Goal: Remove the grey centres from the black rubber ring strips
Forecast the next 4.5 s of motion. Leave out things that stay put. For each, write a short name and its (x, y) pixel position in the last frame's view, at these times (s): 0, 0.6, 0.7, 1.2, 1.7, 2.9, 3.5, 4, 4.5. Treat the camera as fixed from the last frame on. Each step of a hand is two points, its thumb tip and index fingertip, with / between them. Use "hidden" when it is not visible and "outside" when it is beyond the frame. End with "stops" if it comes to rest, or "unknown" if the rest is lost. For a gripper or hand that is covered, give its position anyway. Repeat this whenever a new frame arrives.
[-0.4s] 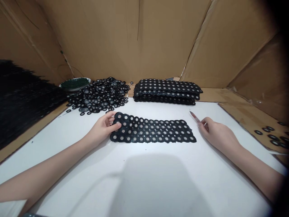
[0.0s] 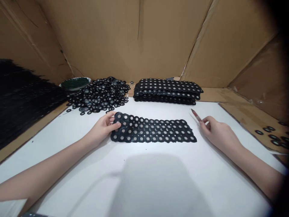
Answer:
pink pen-shaped craft knife: (200, 120) (199, 120) (199, 120) (199, 119) (201, 118) (149, 124) (144, 130) (148, 126) (145, 128)
left hand: (123, 123)/(122, 118) (123, 123)/(122, 118) (123, 123)/(122, 117) (123, 123)/(122, 117) (123, 123)/(122, 117) (122, 122)/(122, 117) (125, 130)/(121, 118) (126, 132)/(124, 128) (125, 125)/(124, 128)
right hand: (201, 124)/(204, 126) (200, 124)/(203, 125) (200, 124)/(203, 125) (200, 124)/(203, 125) (202, 123)/(203, 118) (139, 121)/(140, 123) (136, 130)/(136, 128) (138, 125)/(140, 124) (137, 125)/(138, 125)

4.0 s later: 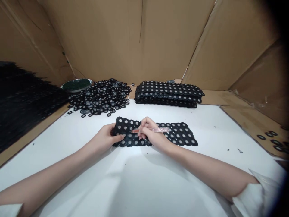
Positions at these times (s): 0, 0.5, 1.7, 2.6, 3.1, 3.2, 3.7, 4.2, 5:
black rubber ring strip: (156, 133) (156, 133) (148, 131) (145, 131) (142, 130) (142, 130) (147, 140) (144, 143) (147, 153)
pink pen-shaped craft knife: (150, 130) (147, 132) (150, 132) (148, 131) (154, 116) (153, 114) (160, 118) stops
left hand: (127, 136)/(126, 132) (127, 128)/(126, 131) (126, 128)/(122, 127) (124, 132)/(122, 123) (120, 132)/(124, 119) (119, 133)/(124, 119) (116, 131)/(120, 126) (115, 130)/(120, 121) (116, 128)/(119, 130)
right hand: (140, 129)/(142, 128) (139, 129)/(140, 128) (141, 130)/(143, 130) (140, 124)/(139, 125) (157, 115)/(156, 112) (157, 115)/(158, 113) (162, 118)/(166, 119) (131, 136)/(133, 130) (127, 136)/(126, 137)

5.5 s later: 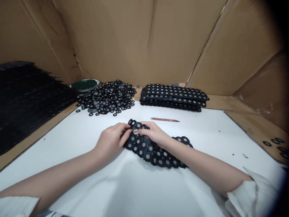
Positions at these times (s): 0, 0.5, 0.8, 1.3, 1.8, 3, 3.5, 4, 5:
black rubber ring strip: (154, 152) (154, 150) (156, 149) (154, 151) (158, 155) (151, 151) (150, 149) (150, 149) (155, 139)
small black rubber ring: (134, 131) (106, 112) hidden hidden hidden hidden hidden hidden hidden
left hand: (129, 131)/(130, 129) (112, 115)/(114, 117) (128, 132)/(129, 132) (116, 118)/(119, 119) (132, 142)/(144, 135) (125, 136)/(128, 135) (126, 125)/(129, 126) (127, 124)/(128, 124) (129, 129)/(131, 128)
right hand: (138, 132)/(133, 131) (139, 130)/(137, 130) (140, 128)/(137, 126) (138, 130)/(136, 128) (144, 117)/(130, 130) (235, 121)/(233, 118) unknown

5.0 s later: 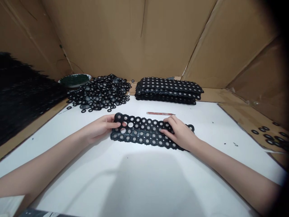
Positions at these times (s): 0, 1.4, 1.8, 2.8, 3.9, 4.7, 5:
black rubber ring strip: (151, 133) (143, 126) (140, 122) (141, 122) (144, 123) (146, 127) (146, 128)
left hand: (123, 124)/(126, 123) (114, 115)/(113, 114) (112, 114)/(112, 114) (111, 113)/(112, 114) (111, 113)/(111, 115) (115, 113)/(115, 119) (120, 115)/(118, 117)
right hand: (163, 130)/(163, 124) (175, 116)/(175, 122) (179, 119)/(175, 115) (183, 114)/(180, 113) (187, 115)/(184, 113) (182, 118)/(178, 118) (173, 118)/(170, 116)

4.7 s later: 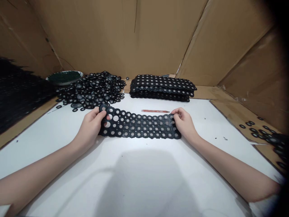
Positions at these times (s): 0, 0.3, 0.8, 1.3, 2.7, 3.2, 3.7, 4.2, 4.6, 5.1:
pink pen-shaped craft knife: (156, 111) (156, 111) (152, 112) (137, 121) (127, 128) (127, 128) (130, 127) (130, 130) (130, 131) (141, 120)
left hand: (108, 112)/(108, 117) (113, 113)/(111, 116) (112, 119)/(110, 116) (115, 127)/(113, 117) (115, 128)/(115, 120) (114, 128)/(115, 120) (115, 127)/(115, 120) (115, 127)/(113, 119) (115, 131)/(117, 124) (119, 133)/(115, 124)
right hand: (176, 115)/(172, 115) (167, 115)/(164, 113) (158, 114)/(153, 116) (140, 119)/(140, 122) (134, 126)/(129, 130) (134, 126)/(130, 131) (137, 124)/(132, 130) (133, 130)/(130, 132) (131, 131)/(128, 134) (144, 119)/(140, 121)

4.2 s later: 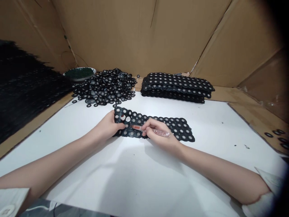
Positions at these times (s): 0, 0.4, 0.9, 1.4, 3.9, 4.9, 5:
black rubber ring strip: (153, 127) (154, 126) (155, 126) (157, 128) (151, 119) stops
pink pen-shaped craft knife: (150, 130) (148, 131) (164, 120) (149, 131) (206, 119) (209, 119) (209, 119)
left hand: (128, 125)/(126, 116) (129, 129)/(130, 121) (133, 131)/(129, 121) (139, 131)/(138, 125) (118, 109)/(115, 103) (119, 107)/(117, 99) (119, 107)/(117, 99)
right hand: (147, 129)/(143, 131) (145, 130)/(141, 133) (160, 119)/(155, 120) (142, 137)/(145, 134) (193, 121)/(201, 121) (196, 120)/(204, 121) (196, 120)/(204, 121)

